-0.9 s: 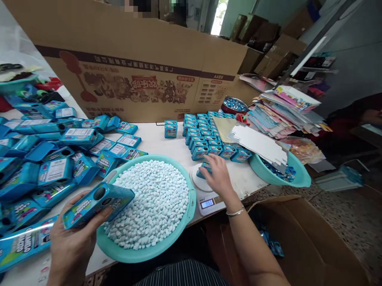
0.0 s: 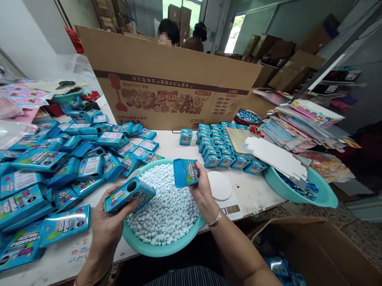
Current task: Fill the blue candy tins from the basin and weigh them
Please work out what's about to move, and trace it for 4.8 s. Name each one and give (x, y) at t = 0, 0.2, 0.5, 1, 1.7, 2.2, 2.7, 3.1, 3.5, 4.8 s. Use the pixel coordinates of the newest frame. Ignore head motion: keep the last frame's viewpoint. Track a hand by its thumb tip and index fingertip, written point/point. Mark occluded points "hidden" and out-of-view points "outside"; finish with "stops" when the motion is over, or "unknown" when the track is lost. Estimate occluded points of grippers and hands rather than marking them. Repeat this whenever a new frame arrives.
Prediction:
blue candy tin: (186, 172) (202, 172) (234, 167) (226, 175) (224, 175) (236, 174) (225, 176) stops
blue candy tin: (122, 195) (123, 195) (128, 192) (172, 185) (174, 190) stops
blue candy tin: (141, 195) (141, 195) (148, 194) (118, 194) stops
left hand: (137, 199)/(123, 185) (138, 198)/(124, 186) (143, 196)/(129, 184) (179, 188)/(173, 178) (229, 180)/(233, 164) (234, 178)/(235, 169) (226, 183)/(226, 171) (231, 181)/(227, 164) (226, 181)/(223, 167) (226, 184)/(222, 170)
right hand: (195, 162)/(194, 164) (211, 158)/(211, 161) (241, 159)/(240, 163) (229, 164)/(230, 170) (234, 162)/(230, 168) (244, 166)/(242, 173) (257, 177)/(259, 181) (254, 184)/(261, 184) (252, 177)/(258, 179) (244, 160)/(245, 158)

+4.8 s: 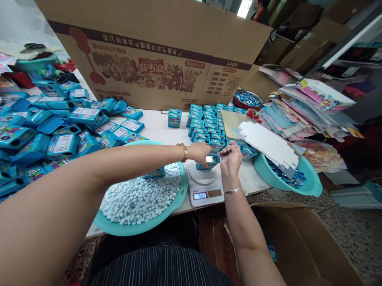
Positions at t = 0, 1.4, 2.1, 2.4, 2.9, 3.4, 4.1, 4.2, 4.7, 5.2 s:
blue candy tin: (208, 162) (208, 163) (177, 121) stops
blue candy tin: (154, 173) (154, 173) (154, 173) (154, 173) (161, 165) (112, 158) (143, 158) (144, 161) (133, 156) (160, 147)
left hand: (208, 169)/(207, 155) (210, 168)/(210, 159) (181, 123)/(181, 117) (183, 119)/(182, 111) (152, 176)/(158, 160) (96, 166)/(102, 150) (130, 170)/(138, 134) (131, 171)/(138, 135) (124, 164)/(128, 130) (157, 148)/(169, 130)
right hand: (230, 145)/(232, 143) (237, 146)/(238, 147) (247, 166)/(246, 166) (242, 161)/(241, 162) (187, 146)/(186, 147) (142, 178)/(144, 165) (149, 118)/(151, 124) (147, 118)/(149, 124) (157, 135)/(157, 142) (148, 170)/(149, 171)

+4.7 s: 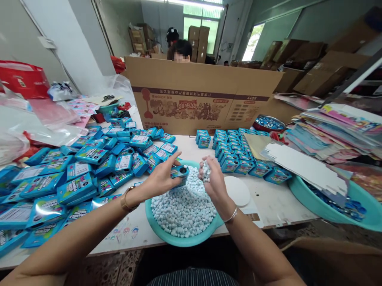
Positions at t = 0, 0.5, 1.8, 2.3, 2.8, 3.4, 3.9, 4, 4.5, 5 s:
blue candy tin: (178, 173) (199, 166) (238, 184) (237, 184) (238, 184) (239, 185) (239, 184) (240, 185) (239, 185) (221, 165)
left hand: (180, 178)/(182, 152) (205, 166)/(213, 152) (246, 186)/(248, 171) (244, 182)/(246, 167) (242, 183)/(245, 169) (245, 187)/(246, 174) (243, 186)/(243, 174) (244, 186)/(243, 174) (254, 193)/(249, 174) (226, 167)/(226, 162)
right hand: (205, 156)/(203, 161) (192, 186)/(191, 187) (192, 191)/(188, 192) (202, 182)/(198, 187) (253, 181)/(247, 184) (266, 173)/(264, 171) (274, 172)/(272, 169) (282, 174)/(281, 170) (291, 185)/(291, 183) (286, 185)/(285, 185)

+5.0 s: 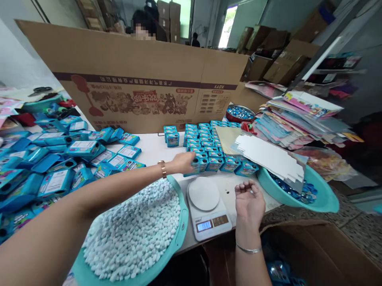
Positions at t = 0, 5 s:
blue candy tin: (192, 165) (173, 181)
left hand: (192, 169)/(193, 164) (29, 232)/(34, 223)
right hand: (250, 185)/(250, 184) (147, 207)/(151, 198)

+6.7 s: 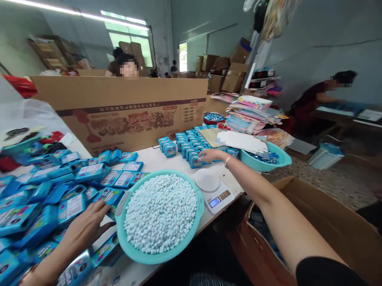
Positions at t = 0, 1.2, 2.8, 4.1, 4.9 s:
blue candy tin: (106, 250) (106, 247) (154, 203) (146, 201) (132, 208)
blue candy tin: hidden (101, 237) (151, 195) (143, 191) (125, 197)
left hand: (114, 220)/(114, 212) (110, 249)/(101, 228) (148, 213)/(147, 172) (146, 212)/(133, 173) (136, 213)/(113, 179)
right hand: (199, 160)/(199, 159) (192, 166)/(191, 155) (160, 165)/(160, 168) (158, 167)/(156, 173) (160, 194)/(161, 194)

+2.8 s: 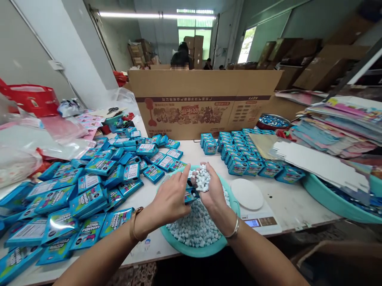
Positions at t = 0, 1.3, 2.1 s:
blue candy tin: (191, 197) (185, 192) (173, 193)
blue candy tin: (189, 188) (183, 181) (169, 181)
left hand: (183, 203)/(191, 165) (182, 202)/(179, 162) (175, 199)/(163, 162)
right hand: (204, 162)/(203, 165) (202, 163)/(198, 168) (196, 189)/(196, 189)

